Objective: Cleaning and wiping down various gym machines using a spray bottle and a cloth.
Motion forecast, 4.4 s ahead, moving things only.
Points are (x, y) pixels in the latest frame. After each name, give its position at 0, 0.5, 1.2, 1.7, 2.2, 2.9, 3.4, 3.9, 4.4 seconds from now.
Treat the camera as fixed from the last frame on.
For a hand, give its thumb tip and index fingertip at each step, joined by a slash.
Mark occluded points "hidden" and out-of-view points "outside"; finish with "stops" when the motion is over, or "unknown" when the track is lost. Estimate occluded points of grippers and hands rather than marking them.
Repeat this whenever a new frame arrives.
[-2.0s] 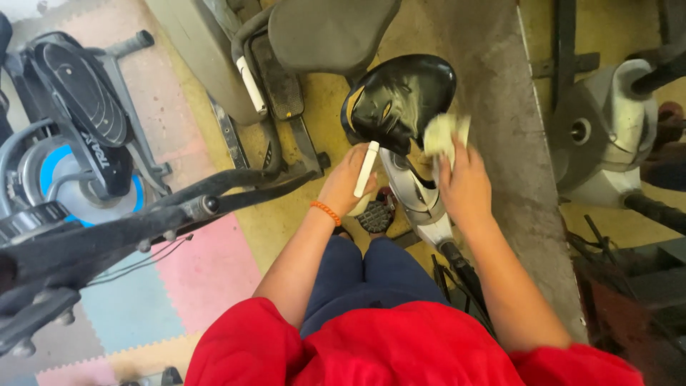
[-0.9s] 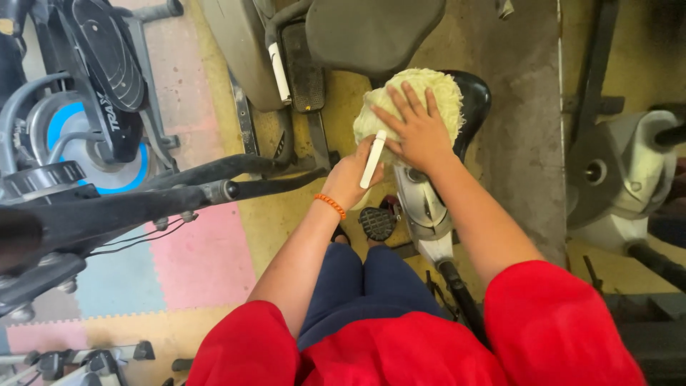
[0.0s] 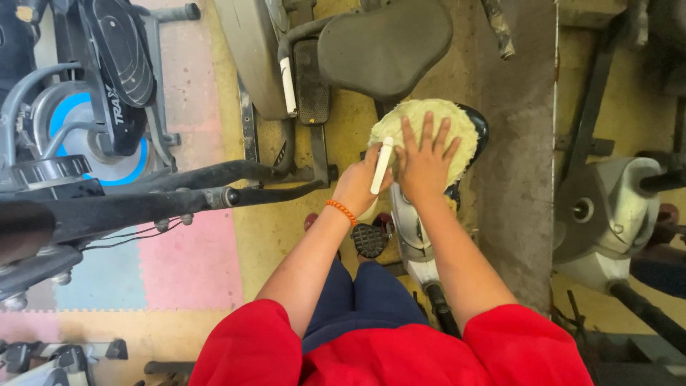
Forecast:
white spray bottle: (379, 173) (376, 164) (352, 130) (366, 82) (355, 25) (332, 79) (349, 64) (347, 88) (334, 63)
pale yellow cloth: (424, 137) (421, 128) (416, 123) (420, 106) (420, 95) (421, 99) (405, 9) (364, 56) (358, 51)
left hand: (388, 174)/(381, 148) (385, 164)/(375, 140) (363, 139)/(363, 112) (373, 101)/(378, 88) (368, 45)/(371, 27) (344, 75)/(341, 65) (355, 74)/(346, 63) (354, 96)/(345, 76) (342, 73)/(332, 58)
right hand: (395, 148)/(402, 118) (388, 134)/(389, 115) (382, 124)/(390, 107) (390, 108)/(397, 92) (394, 99)/(397, 84) (411, 82)/(412, 88) outside (359, 69)/(346, 54) (359, 69)/(345, 43)

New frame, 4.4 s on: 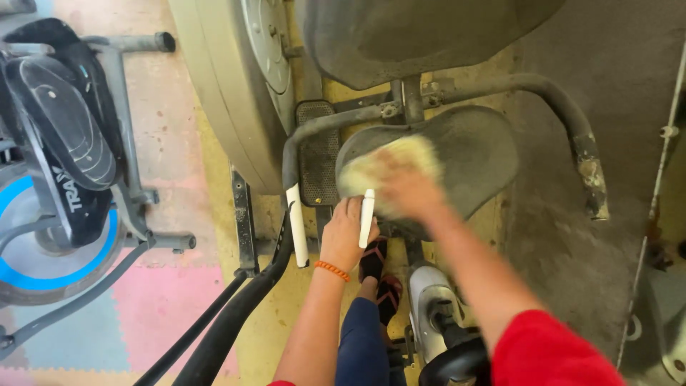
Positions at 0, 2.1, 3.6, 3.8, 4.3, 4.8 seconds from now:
white spray bottle: (366, 221) (368, 92) (406, 199) stops
pale yellow cloth: (390, 172) hidden outside outside outside outside
left hand: (372, 222)/(360, 200) (375, 90)/(349, 33) unknown

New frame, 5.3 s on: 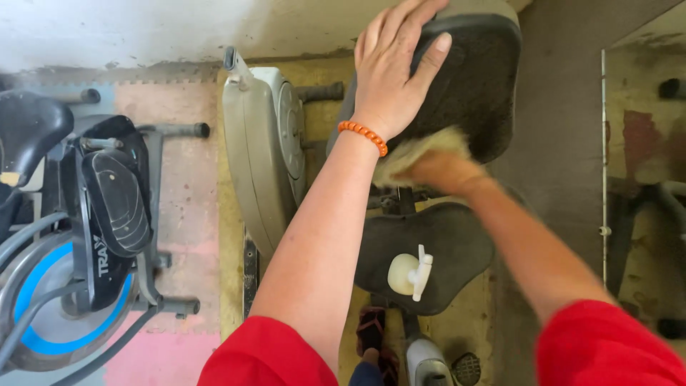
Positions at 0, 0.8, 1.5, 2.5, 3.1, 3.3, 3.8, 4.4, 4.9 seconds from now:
pale yellow cloth: (421, 155) (497, 139) (493, 73) (421, 30) (485, 10) (363, 29) (395, 39) (457, 205) (467, 254)
left hand: (444, 42)/(444, 2) (448, 46)/(438, 12) (431, 45)/(436, 4) (402, 62)/(367, 19) (384, 100)/(361, 62) (376, 105)/(359, 75) (370, 109)/(357, 75) (364, 182)/(353, 150) (423, 307)/(405, 250)
right hand: (436, 174)/(399, 165) (504, 150)/(517, 143) (492, 77)/(478, 79) (423, 51)/outside (488, 34)/(511, 1) (399, 71)/(401, 38) (406, 69)/(413, 23) (475, 221)/(476, 195) (458, 274)/(463, 251)

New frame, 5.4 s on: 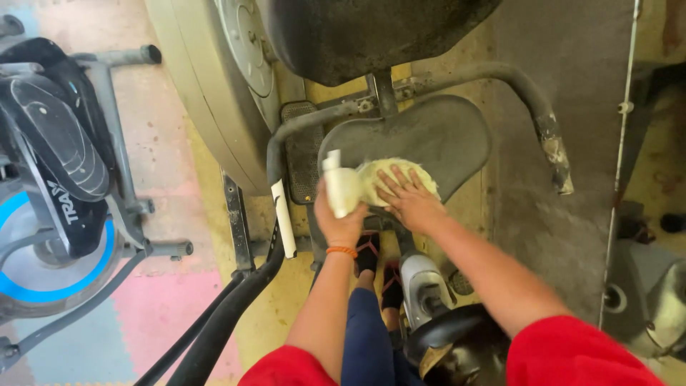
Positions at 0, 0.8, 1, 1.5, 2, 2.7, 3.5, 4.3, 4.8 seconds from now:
white spray bottle: (341, 188) (307, 211) (317, 214) (345, 214) (413, 236) (419, 254) (414, 197) (425, 149) (428, 153)
pale yellow cloth: (397, 180) (434, 144) (380, 173) (373, 183) (380, 215) (341, 205) (281, 162) (343, 152) (369, 109)
left hand: (362, 202)/(328, 176) (332, 218)/(292, 201) (343, 222)/(304, 208) (371, 233)/(331, 208) (388, 266)/(371, 225) (339, 218)/(333, 211) (297, 175)/(279, 181) (369, 166)/(359, 134) (385, 135)/(403, 113)
right hand: (390, 201)/(377, 179) (426, 169)/(424, 153) (385, 192)/(380, 170) (390, 209)/(388, 171) (385, 236)/(393, 222) (401, 254)/(405, 218) (398, 199)/(403, 182) (398, 163)/(435, 134) (399, 171)/(447, 130)

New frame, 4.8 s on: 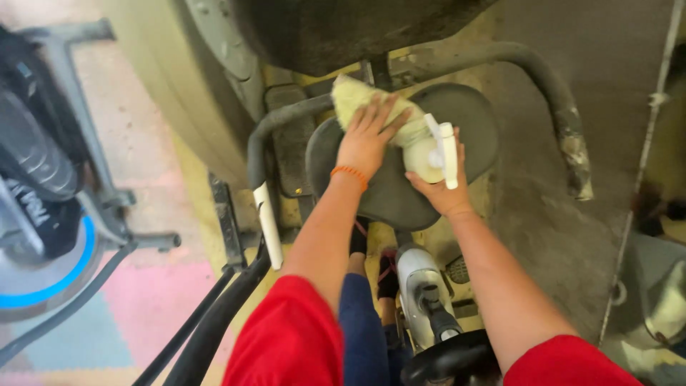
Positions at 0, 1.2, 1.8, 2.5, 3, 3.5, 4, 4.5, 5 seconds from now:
white spray bottle: (433, 155) (431, 154) (428, 156) (431, 160) (431, 157) (382, 160) (393, 158) (440, 150) (439, 159)
pale yellow cloth: (370, 107) (382, 107) (330, 103) (331, 110) (282, 133) (260, 144) (276, 202) (353, 164) (365, 155)
left hand: (387, 134)/(408, 113) (402, 139)/(413, 104) (361, 108)/(352, 105) (348, 113)/(338, 106) (281, 140)/(285, 134) (297, 160)/(286, 155) (295, 212)/(289, 209) (366, 188)/(353, 169) (390, 181)/(393, 150)
right hand: (402, 174)/(454, 131) (397, 171)/(446, 132) (399, 173)/(442, 134) (403, 175)/(443, 135) (402, 175)/(452, 138) (368, 188)/(392, 151) (376, 190)/(409, 152) (424, 182)/(451, 155) (416, 182)/(454, 148)

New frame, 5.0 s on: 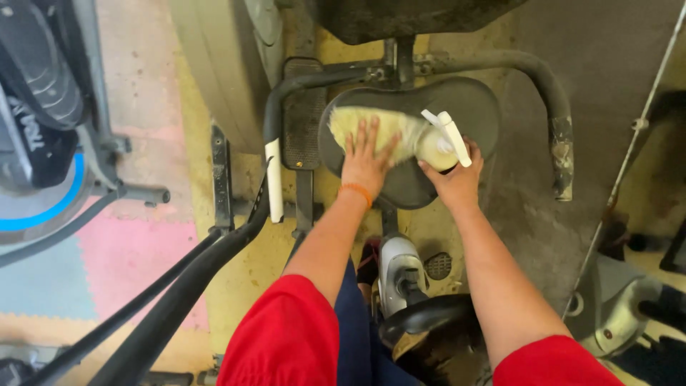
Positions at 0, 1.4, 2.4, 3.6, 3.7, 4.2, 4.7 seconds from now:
white spray bottle: (443, 146) (393, 127) (387, 126) stops
pale yellow cloth: (373, 132) (358, 176) (448, 113) (501, 116) (483, 168) (470, 114) (492, 118)
left hand: (392, 161)/(401, 131) (381, 192)/(384, 173) (377, 180)/(348, 130) (360, 151)/(350, 125) (360, 149)/(350, 124) (391, 198)/(372, 167) (451, 160)/(443, 94)
right hand: (417, 164)/(458, 139) (381, 153)/(407, 118) (424, 138)/(418, 108) (488, 143)/(505, 122) (483, 173)/(492, 166) (468, 161)/(468, 148) (500, 154)/(509, 141)

